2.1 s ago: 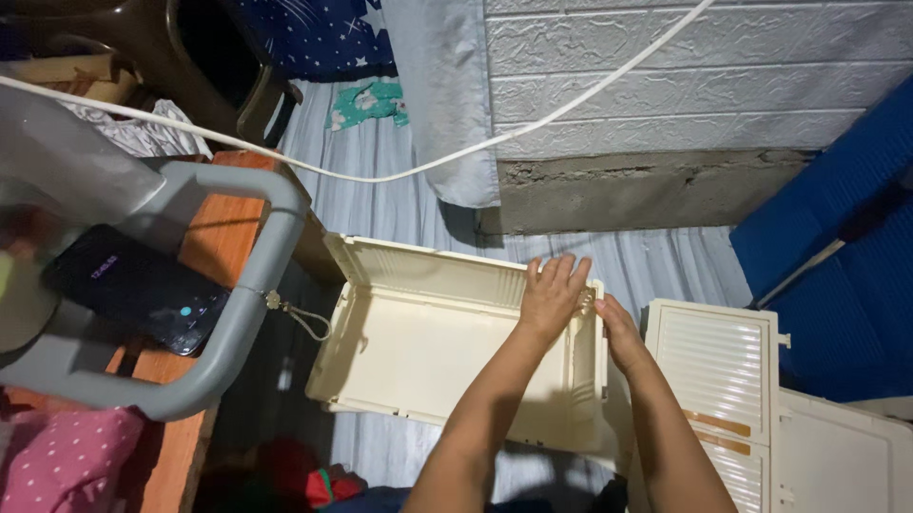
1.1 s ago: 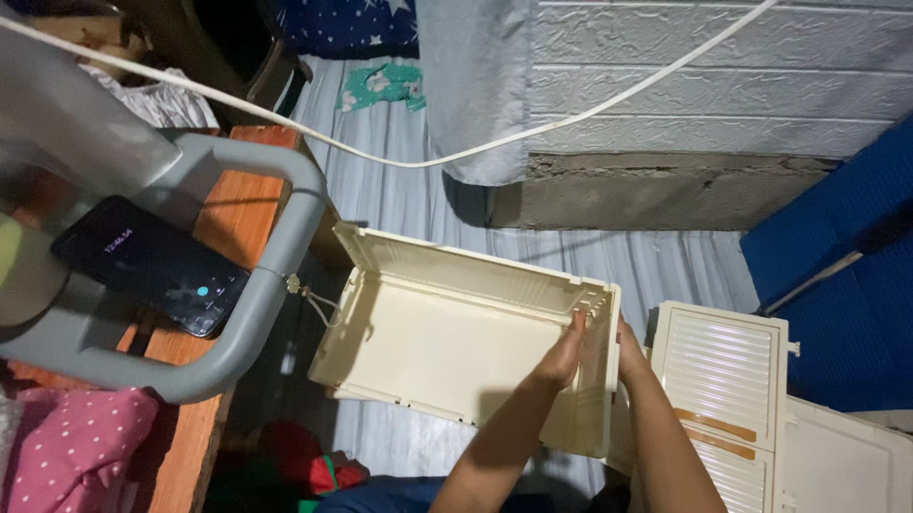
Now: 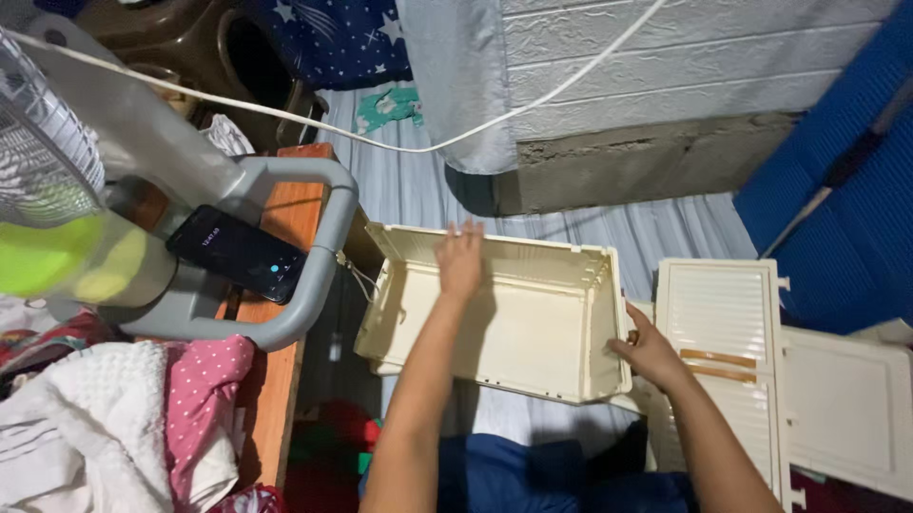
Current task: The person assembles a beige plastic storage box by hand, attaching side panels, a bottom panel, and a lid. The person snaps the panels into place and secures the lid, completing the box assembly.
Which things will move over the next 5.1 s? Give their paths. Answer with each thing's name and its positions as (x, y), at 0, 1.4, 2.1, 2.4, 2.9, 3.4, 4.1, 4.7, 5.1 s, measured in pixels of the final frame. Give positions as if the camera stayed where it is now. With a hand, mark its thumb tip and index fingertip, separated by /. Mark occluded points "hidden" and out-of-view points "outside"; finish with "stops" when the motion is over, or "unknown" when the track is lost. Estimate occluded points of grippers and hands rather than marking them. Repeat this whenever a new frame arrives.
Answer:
beige plastic storage box body: (494, 313) (478, 322) (478, 322) (478, 322) (484, 326) (490, 333) (505, 335) stops
ribbed beige door panel with orange handles: (718, 366) (709, 359) (704, 355) (699, 353) (764, 345) (715, 364) (698, 381) (716, 383) (723, 388)
small beige side panel with brown latch: (642, 349) (642, 349) (642, 349) (642, 349) (642, 349) (642, 349) (642, 349) (723, 349) (747, 343)
left hand: (478, 256)/(479, 219) (671, 377)/(670, 361) (655, 387)/(649, 373) (642, 390)/(638, 379) (610, 372)/(610, 363) (598, 366)/(599, 356) (724, 414)/(756, 389) (709, 412)/(745, 378) (716, 417)/(755, 385)
right hand: (612, 346)/(626, 305) (764, 372)/(766, 362) (741, 381)/(753, 385) (742, 376)/(747, 381) (799, 372)/(811, 371) (726, 387)/(737, 377) (741, 386)/(724, 380) (751, 361)/(753, 384) (768, 337)/(774, 365)

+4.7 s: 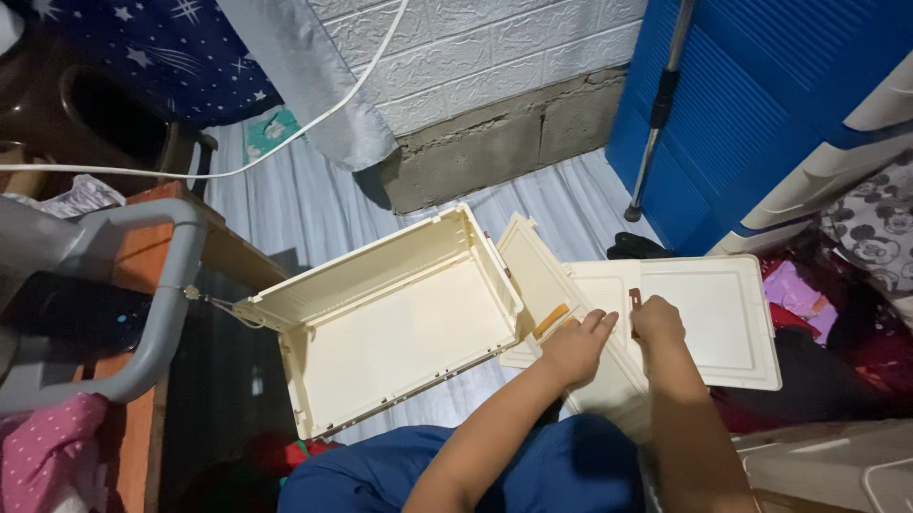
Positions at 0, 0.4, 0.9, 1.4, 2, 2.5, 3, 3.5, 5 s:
beige plastic storage box body: (388, 322) (388, 322) (388, 322) (388, 322) (388, 322) (399, 318) (425, 310) (436, 300) (402, 306)
small beige side panel with brown latch: (595, 294) (598, 288) (553, 256) (289, 329) (197, 367) (293, 353) (336, 358) (304, 360) (264, 348)
left hand: (588, 352)/(612, 314) (594, 355)/(620, 318) (605, 361)/(601, 320) (378, 328)/(378, 312) (335, 351)/(335, 333) (363, 355)/(367, 342) (391, 359)/(394, 348) (388, 372)/(374, 360) (342, 362)/(342, 350)
right hand: (633, 299)/(641, 319) (633, 273)/(646, 297) (651, 243)/(659, 245) (480, 303)/(489, 287) (451, 294)/(461, 269) (535, 278)/(513, 261) (573, 279)/(551, 253) (498, 291)/(495, 266) (410, 330)/(423, 293)

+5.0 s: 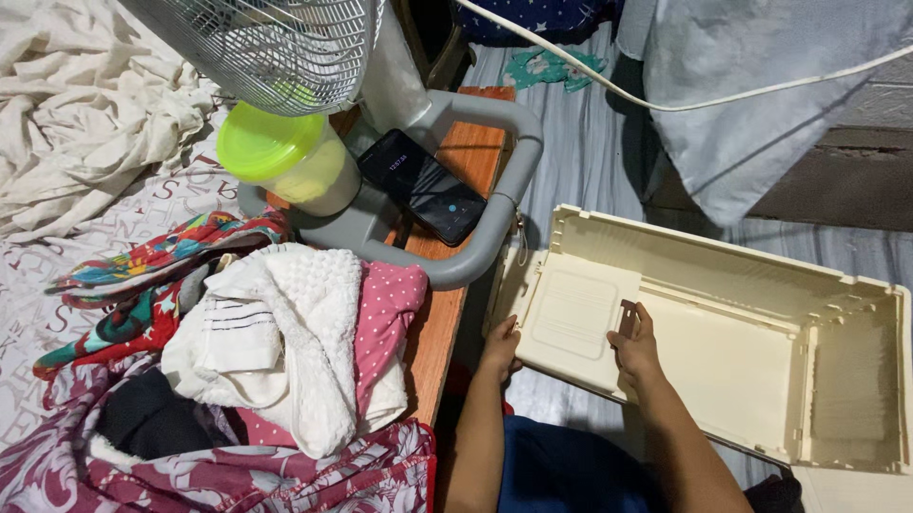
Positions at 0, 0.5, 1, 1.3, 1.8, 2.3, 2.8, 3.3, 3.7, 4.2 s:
small beige side panel with brown latch: (575, 318) (576, 318) (578, 318) (578, 318) (585, 317) (604, 317) stops
left hand: (519, 330)/(518, 316) (517, 328)/(515, 318) (522, 321)/(518, 315) (522, 327)/(515, 314) (548, 326)/(536, 288) (574, 319)/(549, 278) (579, 317)/(553, 271) (577, 317)/(554, 271) (575, 315)/(553, 269) (566, 307)/(555, 271)
right hand: (608, 336)/(636, 304) (607, 338)/(637, 312) (606, 337)/(639, 313) (608, 336)/(640, 312) (616, 333)/(648, 303) (637, 333)/(663, 303) stops

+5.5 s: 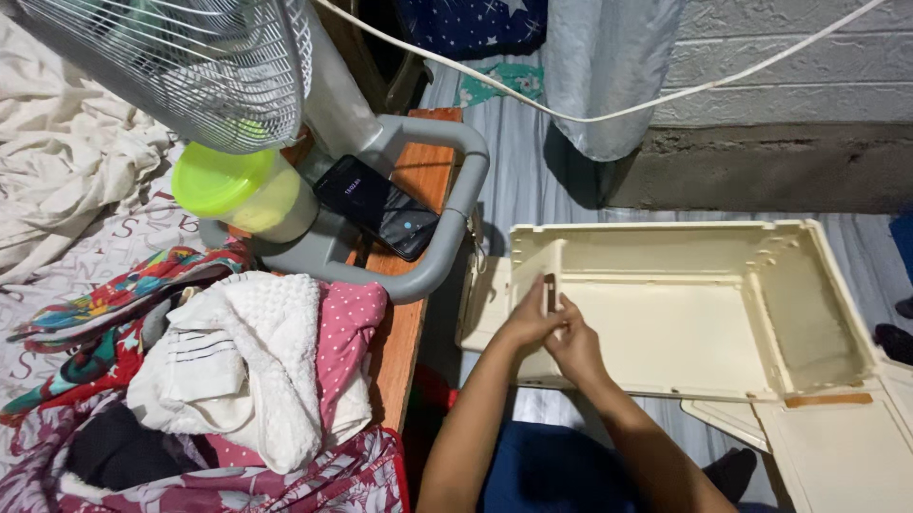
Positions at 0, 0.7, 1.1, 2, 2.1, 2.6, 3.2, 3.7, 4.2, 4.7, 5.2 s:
small beige side panel with brown latch: (535, 296) (513, 299) (501, 310) (507, 314) (504, 315) (505, 319) (500, 322) (506, 313) stops
left hand: (571, 312)/(536, 274) (531, 302)/(538, 270) (498, 313)/(506, 274) (510, 268)/(509, 235) (509, 269)/(509, 238) (511, 274)/(511, 242) (495, 272)/(502, 264) (518, 263)/(520, 237) (519, 262)/(516, 234) (523, 269)/(527, 243) (522, 259)/(523, 247)
right hand: (547, 332)/(566, 294) (578, 257)/(584, 226) (603, 234)/(616, 226) (609, 250)/(617, 237) (611, 241)/(613, 230) (545, 243)/(552, 219) (548, 238)/(554, 229) (540, 248)/(553, 239) (533, 249)/(543, 240) (535, 247)/(548, 239) (533, 253)/(538, 228)

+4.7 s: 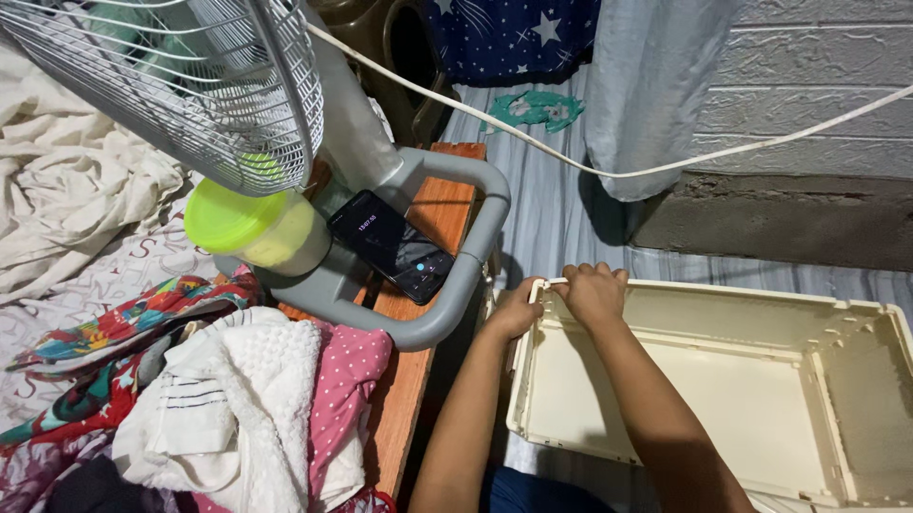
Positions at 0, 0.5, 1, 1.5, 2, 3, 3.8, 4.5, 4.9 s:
left hand: (539, 309)/(545, 281) (539, 298)/(540, 283) (536, 289)/(539, 286) (535, 284)/(544, 286) (532, 282)/(544, 284) (534, 274)/(547, 274) (529, 281)/(542, 273) (516, 293)/(536, 298) (519, 289)/(536, 295)
right hand: (554, 287)/(568, 278) (551, 294)/(558, 268) (553, 295)/(553, 273) (545, 294)/(552, 272) (538, 296)/(551, 273) (542, 288)/(555, 278) (545, 288)/(554, 271) (544, 348)/(546, 309) (520, 345)/(537, 302)

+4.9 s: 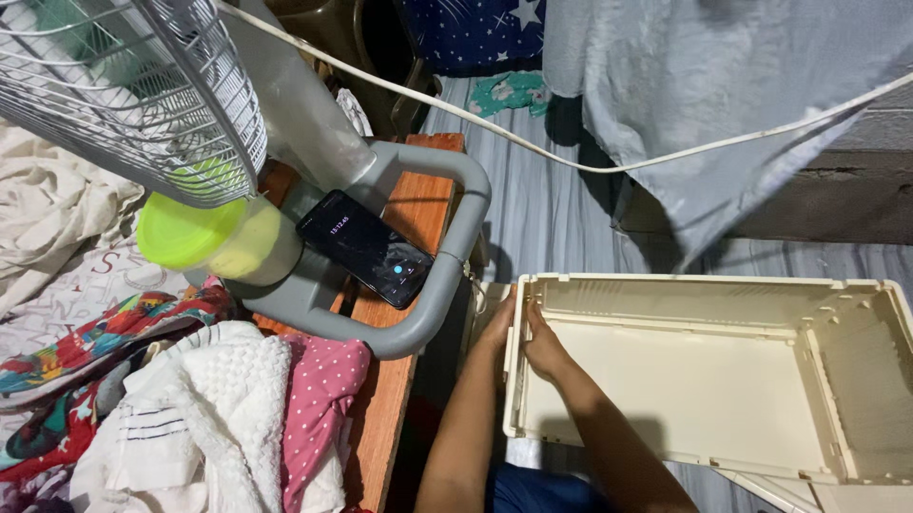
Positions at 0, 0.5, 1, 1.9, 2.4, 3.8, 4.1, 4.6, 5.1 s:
beige plastic storage box body: (705, 373) (712, 374) (731, 406) (725, 424) stops
ribbed beige door panel with orange handles: (865, 497) (865, 497) (865, 497) (865, 497) (899, 468) (861, 440) outside outside (881, 337)
small beige side panel with brown latch: (516, 356) (521, 356) (530, 376) (526, 359) stops
left hand: (512, 284)/(531, 289) (513, 294)/(528, 293) (541, 427)/(512, 364) (607, 414)/(604, 366) outside/(899, 497) outside/(863, 448) outside/(843, 458) outside/(880, 474) (769, 392)/(769, 360)
right hand: (515, 342)/(531, 296) (560, 344)/(554, 300) (571, 370)/(568, 338) (681, 429)/(684, 394) outside outside outside outside outside

